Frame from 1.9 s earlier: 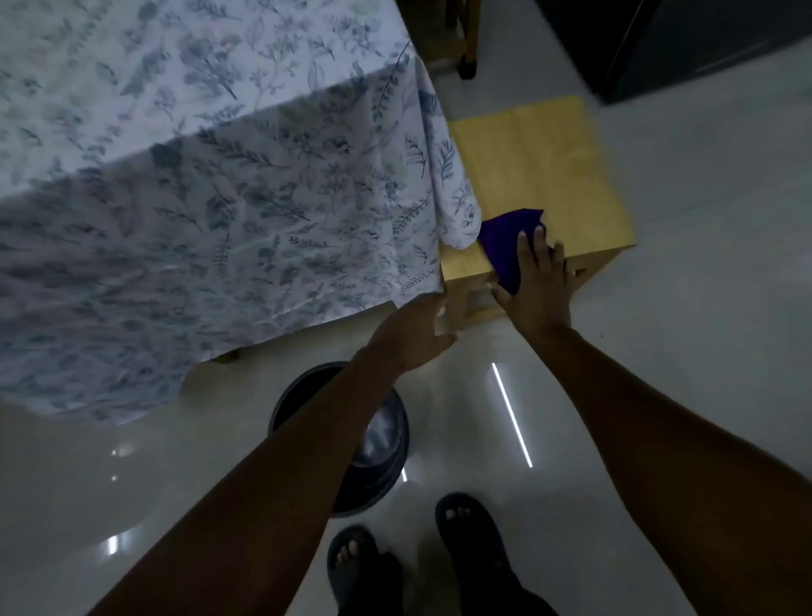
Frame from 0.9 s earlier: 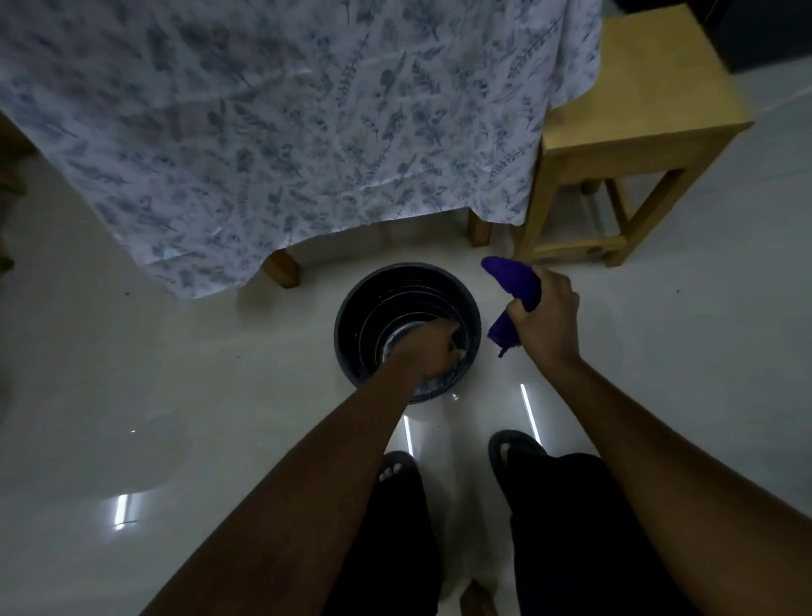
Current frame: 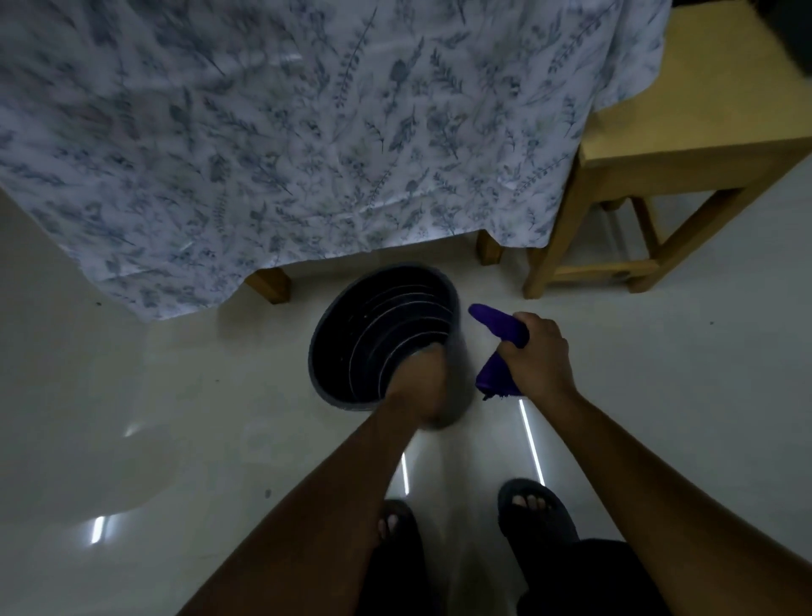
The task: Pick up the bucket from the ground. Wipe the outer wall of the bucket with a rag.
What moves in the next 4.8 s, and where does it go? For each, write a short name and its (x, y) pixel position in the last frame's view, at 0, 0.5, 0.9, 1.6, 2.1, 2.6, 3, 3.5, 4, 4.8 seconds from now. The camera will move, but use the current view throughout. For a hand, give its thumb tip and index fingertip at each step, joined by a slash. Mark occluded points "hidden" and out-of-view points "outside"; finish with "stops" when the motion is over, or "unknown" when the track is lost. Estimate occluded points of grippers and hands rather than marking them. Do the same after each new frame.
black plastic bucket: (387, 343) (444, 403) (444, 401) (449, 398) (449, 394) (455, 387) (454, 390) (454, 384) stops
purple rag: (501, 348) (484, 353) (455, 382) (484, 388) (489, 381) (472, 387) (473, 387) (464, 369) (461, 367) (482, 370)
left hand: (437, 367)/(433, 358) (398, 359)/(399, 372) (400, 363)/(395, 373) (395, 363)/(393, 376) (402, 341)/(399, 360) (408, 346)/(407, 349) (406, 349)/(406, 353) (415, 345)/(414, 344) (410, 340)/(408, 351) (407, 336)/(403, 347)
right hand: (503, 343)/(511, 319) (487, 349)/(491, 316) (442, 385)/(455, 354) (475, 351)/(478, 344) (467, 374)/(469, 352) (451, 387)/(445, 359) (448, 385)/(444, 358) (440, 356)/(437, 334) (449, 349)/(445, 327) (457, 359)/(457, 335)

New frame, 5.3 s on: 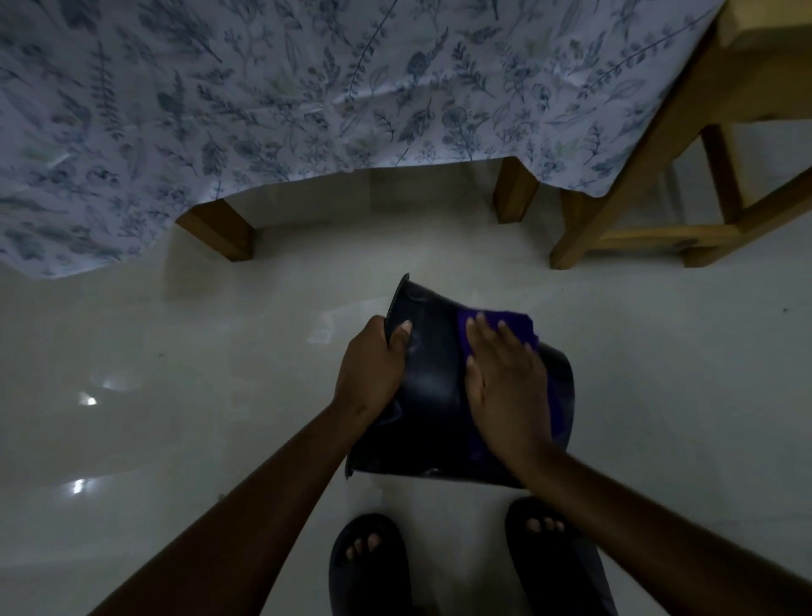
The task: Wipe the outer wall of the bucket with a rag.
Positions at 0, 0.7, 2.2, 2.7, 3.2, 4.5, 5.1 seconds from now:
black plastic bucket: (459, 387) (470, 375) (461, 388) (454, 391) (453, 393) (453, 381) (449, 380)
purple rag: (506, 375) (474, 363) (509, 384) (488, 398) (471, 365) (478, 369) (474, 390)
right hand: (473, 361)/(475, 324) (448, 358)/(447, 316) (471, 390)/(479, 350) (449, 394)/(449, 352) (445, 346)/(447, 309) (448, 366)/(454, 323) (433, 405)/(437, 354)

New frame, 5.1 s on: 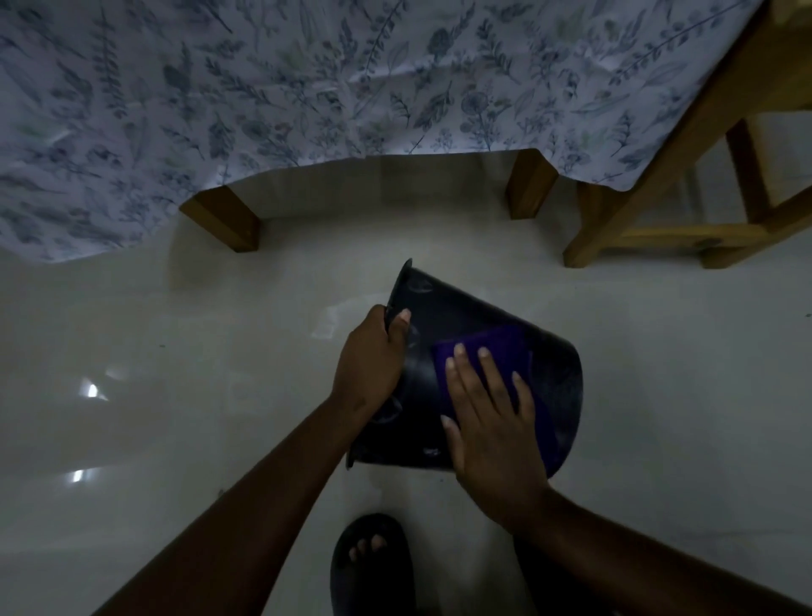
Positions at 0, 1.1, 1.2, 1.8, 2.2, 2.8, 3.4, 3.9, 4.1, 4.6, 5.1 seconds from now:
black plastic bucket: (466, 376) (465, 380) (463, 377) (471, 380) (475, 373) (467, 372) (470, 384) (456, 409) stops
purple rag: (492, 387) (499, 365) (521, 364) (514, 364) (527, 361) (484, 377) (518, 363) (491, 396) (489, 375) (506, 404) (474, 422)
left hand: (404, 308)/(402, 325) (414, 303)/(409, 312) (411, 303)/(406, 312) (397, 344)/(394, 356) (410, 317)/(404, 335) (405, 323)/(402, 338) (418, 309)/(413, 333) (404, 339)/(406, 342) (407, 326)/(409, 332) (397, 340)/(400, 343) (395, 340)/(399, 342)
right hand: (448, 402)/(454, 349) (471, 350)/(474, 308) (493, 362)/(499, 321) (495, 352)/(497, 313) (497, 361)/(504, 320) (456, 377)/(452, 330) (503, 336)/(501, 307) (458, 408)/(451, 361) (476, 342)/(477, 310) (467, 414)/(466, 367) (445, 437)/(436, 387)

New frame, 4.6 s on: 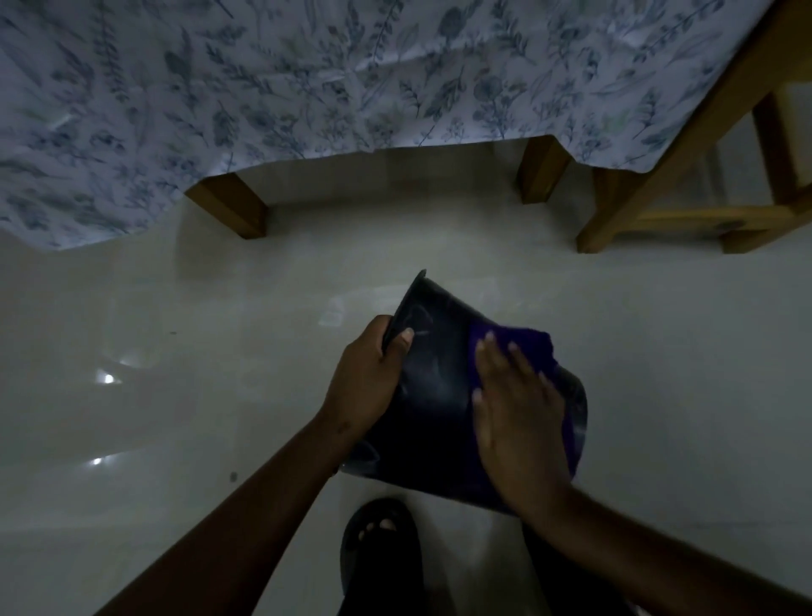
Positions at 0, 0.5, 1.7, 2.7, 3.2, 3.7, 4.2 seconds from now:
black plastic bucket: (463, 400) (461, 399) (463, 396) (486, 363) (483, 364) (480, 367) (477, 369)
purple rag: (516, 391) (484, 409) (519, 374) (516, 378) (485, 393) (471, 390) (494, 355)
left hand: (406, 326)/(409, 329) (404, 326)/(408, 328) (411, 312)/(414, 318) (427, 295)/(421, 321) (428, 297)/(422, 320) (426, 294)/(421, 320) (409, 314)/(409, 331)
right hand: (477, 401)/(476, 354) (454, 424)/(445, 373) (506, 353)/(511, 321) (471, 403)/(472, 349) (465, 414)/(452, 362) (432, 432)/(438, 371) (452, 389)/(463, 329)

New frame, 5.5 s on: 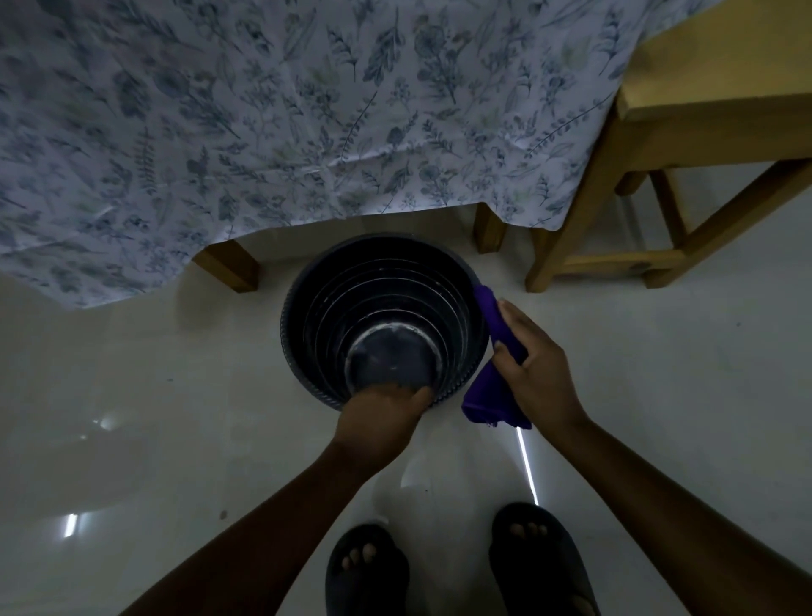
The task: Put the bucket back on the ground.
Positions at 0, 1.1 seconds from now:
black plastic bucket: (384, 323) (439, 303)
purple rag: (497, 362) (737, 64)
left hand: (408, 419)/(417, 410) (611, 133)/(608, 98)
right hand: (495, 344)/(502, 300) (735, 66)/outside

